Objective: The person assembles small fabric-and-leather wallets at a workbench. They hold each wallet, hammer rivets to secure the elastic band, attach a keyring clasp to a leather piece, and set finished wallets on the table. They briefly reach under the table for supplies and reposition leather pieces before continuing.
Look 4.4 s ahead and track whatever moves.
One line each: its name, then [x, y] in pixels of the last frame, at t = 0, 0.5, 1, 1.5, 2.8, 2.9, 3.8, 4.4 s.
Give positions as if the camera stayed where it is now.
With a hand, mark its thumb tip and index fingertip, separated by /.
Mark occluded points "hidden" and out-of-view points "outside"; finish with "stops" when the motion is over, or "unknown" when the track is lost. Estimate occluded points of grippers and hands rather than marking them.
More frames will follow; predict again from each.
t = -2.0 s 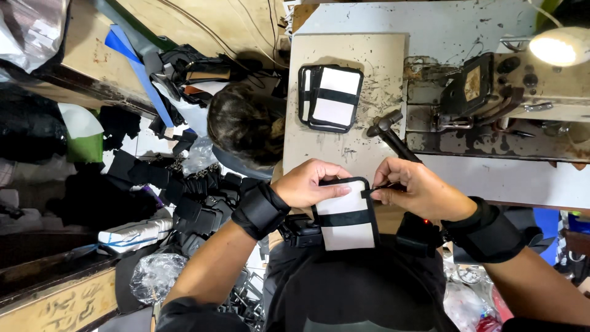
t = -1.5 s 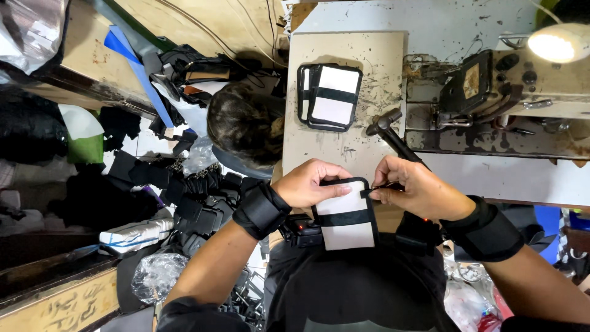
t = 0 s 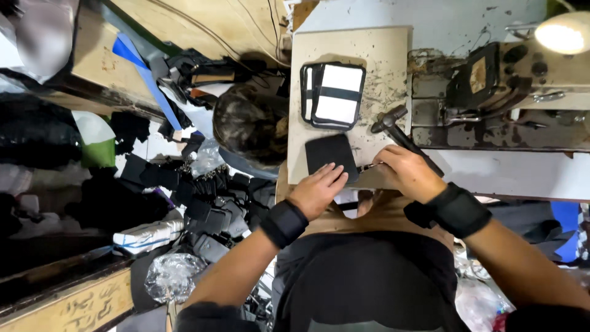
black wallet panel with white lining and elastic band: [331, 158] [328, 156] [329, 155] [329, 152] [330, 153] [330, 154] [291, 179] hidden
black-handled hammer: [401, 137] [401, 137] [397, 135] [366, 171] [360, 175] [361, 172] [401, 135] [404, 140]
metal keyring clasp with leather tab: [368, 167] [362, 172] [365, 171] hidden hidden hidden [316, 188] hidden
left hand: [336, 185]/[348, 175] [340, 190]/[349, 176] [336, 191]/[349, 176] [334, 182]/[341, 172] [334, 185]/[340, 171] [334, 184]/[340, 170] [269, 207]/[287, 183] [242, 231]/[232, 218]
right hand: [378, 168]/[377, 164] [368, 178]/[365, 166] [402, 152]/[410, 137] [377, 187]/[383, 177] [377, 189]/[381, 178] [375, 188]/[380, 176] [412, 156]/[421, 149] [410, 159]/[414, 145]

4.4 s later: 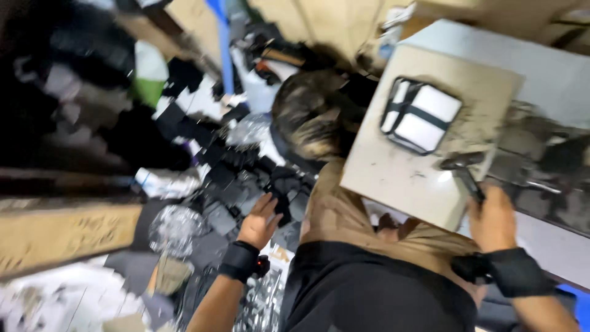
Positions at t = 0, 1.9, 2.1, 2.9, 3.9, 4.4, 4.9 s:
black wallet panel with white lining and elastic band: [428, 117] [446, 195] [441, 203] [443, 228] [417, 226] [431, 237] [427, 237]
black-handled hammer: [468, 180] [480, 177] stops
metal keyring clasp with leather tab: hidden hidden hidden [509, 204] [471, 212] [479, 217] [469, 222]
left hand: [279, 216]/[274, 200] [437, 183]/[433, 177] [435, 187]/[437, 179] [454, 215]/[452, 208] [426, 213]/[423, 207] [439, 225]/[436, 218] [437, 224]/[434, 217]

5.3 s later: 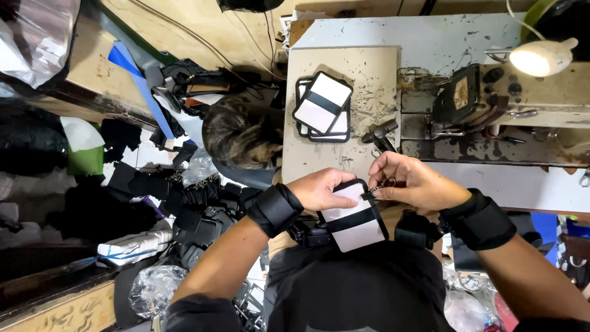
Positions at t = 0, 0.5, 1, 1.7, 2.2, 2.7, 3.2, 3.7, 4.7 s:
black wallet panel with white lining and elastic band: [352, 217] [352, 216] [356, 217] [357, 217] [354, 218] [351, 214] [329, 164] stops
metal keyring clasp with leather tab: [375, 190] [377, 188] [380, 186] [378, 186] [375, 187] [371, 186] [362, 181] [356, 178] [358, 174]
left hand: [354, 205]/[357, 198] [356, 205]/[358, 198] [360, 204]/[360, 198] [359, 205]/[364, 197] [356, 206]/[360, 201] [354, 201]/[358, 192] [331, 192]/[341, 178] stops
right hand: [372, 196]/[368, 177] [374, 195]/[370, 175] [376, 193]/[376, 172] [373, 193]/[373, 172] [369, 195]/[367, 174] [368, 193]/[363, 173] [374, 175]/[369, 166] [361, 185]/[359, 172] [392, 155]/[399, 143]

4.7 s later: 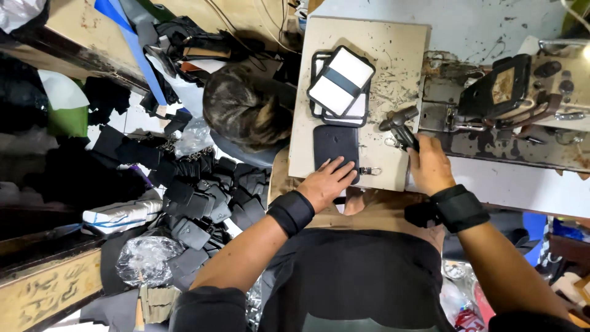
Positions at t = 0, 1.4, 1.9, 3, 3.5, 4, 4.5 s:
black wallet panel with white lining and elastic band: [336, 153] [336, 151] [335, 152] [209, 200] hidden hidden hidden
black wallet panel with white lining and elastic band: [341, 81] [341, 81] [341, 81] [341, 81] [341, 81] [350, 88] [363, 169]
black-handled hammer: [405, 134] [367, 181] [368, 175] [415, 126] [426, 127] stops
metal keyring clasp with leather tab: [394, 143] [394, 143] [394, 143] [394, 143] [394, 143] [403, 147] [441, 164]
left hand: [341, 187]/[353, 174] [336, 180]/[342, 169] [335, 179]/[341, 169] [213, 230]/[215, 210] [307, 121]/[298, 100] [333, 108]/[319, 96] [348, 140]/[351, 131]
right hand: [407, 152]/[416, 139] [374, 195]/[383, 183] [376, 191]/[384, 180] [427, 141]/[424, 121] [411, 154]/[415, 141] [414, 151]/[413, 145] [425, 159]/[420, 155]

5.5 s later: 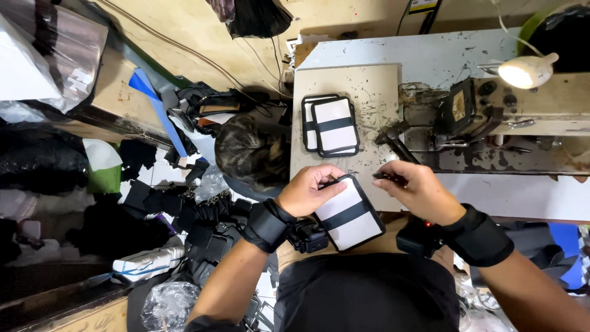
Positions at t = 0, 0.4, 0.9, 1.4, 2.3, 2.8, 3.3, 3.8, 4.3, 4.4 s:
black wallet panel with white lining and elastic band: [347, 214] [349, 218] [350, 222] [353, 222] [353, 223] [353, 223] [351, 223] [336, 180] stops
metal keyring clasp with leather tab: [382, 176] [378, 182] [373, 193] [373, 193] [375, 193] [375, 193] [372, 193] [372, 184] [363, 191] [362, 193]
left hand: [346, 184]/[349, 178] [349, 190]/[352, 183] [354, 191]/[357, 184] [356, 190]/[359, 185] [357, 192]/[361, 184] [356, 191]/[359, 184] [359, 195]/[362, 188] [346, 197]/[357, 190] [347, 207]/[351, 198] [348, 208]/[353, 199]
right hand: [376, 183]/[376, 176] [378, 187]/[376, 182] [370, 195]/[368, 190] [368, 195]/[366, 190] [368, 199]/[364, 185] [372, 202]/[370, 192] [367, 201]/[363, 193] [373, 189]/[365, 181] [372, 200]/[370, 189] [369, 203]/[365, 190]

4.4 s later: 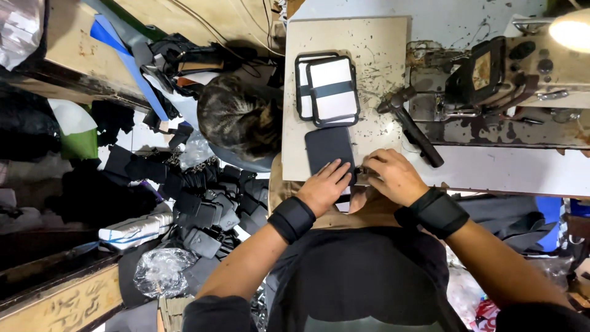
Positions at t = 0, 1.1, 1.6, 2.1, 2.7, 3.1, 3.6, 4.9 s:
black wallet panel with white lining and elastic band: [330, 155] [331, 153] [331, 149] [331, 150] [332, 151] [331, 156] [281, 174] hidden
black wallet panel with white lining and elastic band: [332, 89] [332, 89] [332, 89] [332, 89] [332, 89] [332, 89] [332, 89] [349, 92]
black-handled hammer: [409, 124] [404, 118] [366, 170] [363, 175] [366, 174] [364, 172] [400, 123] [414, 132]
metal keyring clasp with leather tab: [362, 171] [367, 167] [367, 167] [367, 167] [367, 167] [340, 175] [299, 187] hidden
left hand: [345, 185]/[351, 175] [341, 187]/[352, 174] [336, 174]/[342, 161] [335, 175]/[337, 169] [333, 177]/[338, 165] [334, 180]/[340, 164] [264, 199]/[276, 180] [346, 121]/[320, 102]
right hand: [368, 180]/[364, 166] [408, 139]/[416, 126] [378, 187]/[384, 179] [378, 191]/[385, 183] [378, 190]/[387, 180] [375, 185]/[385, 177] [413, 142]/[419, 131] [509, 147]/[518, 141]

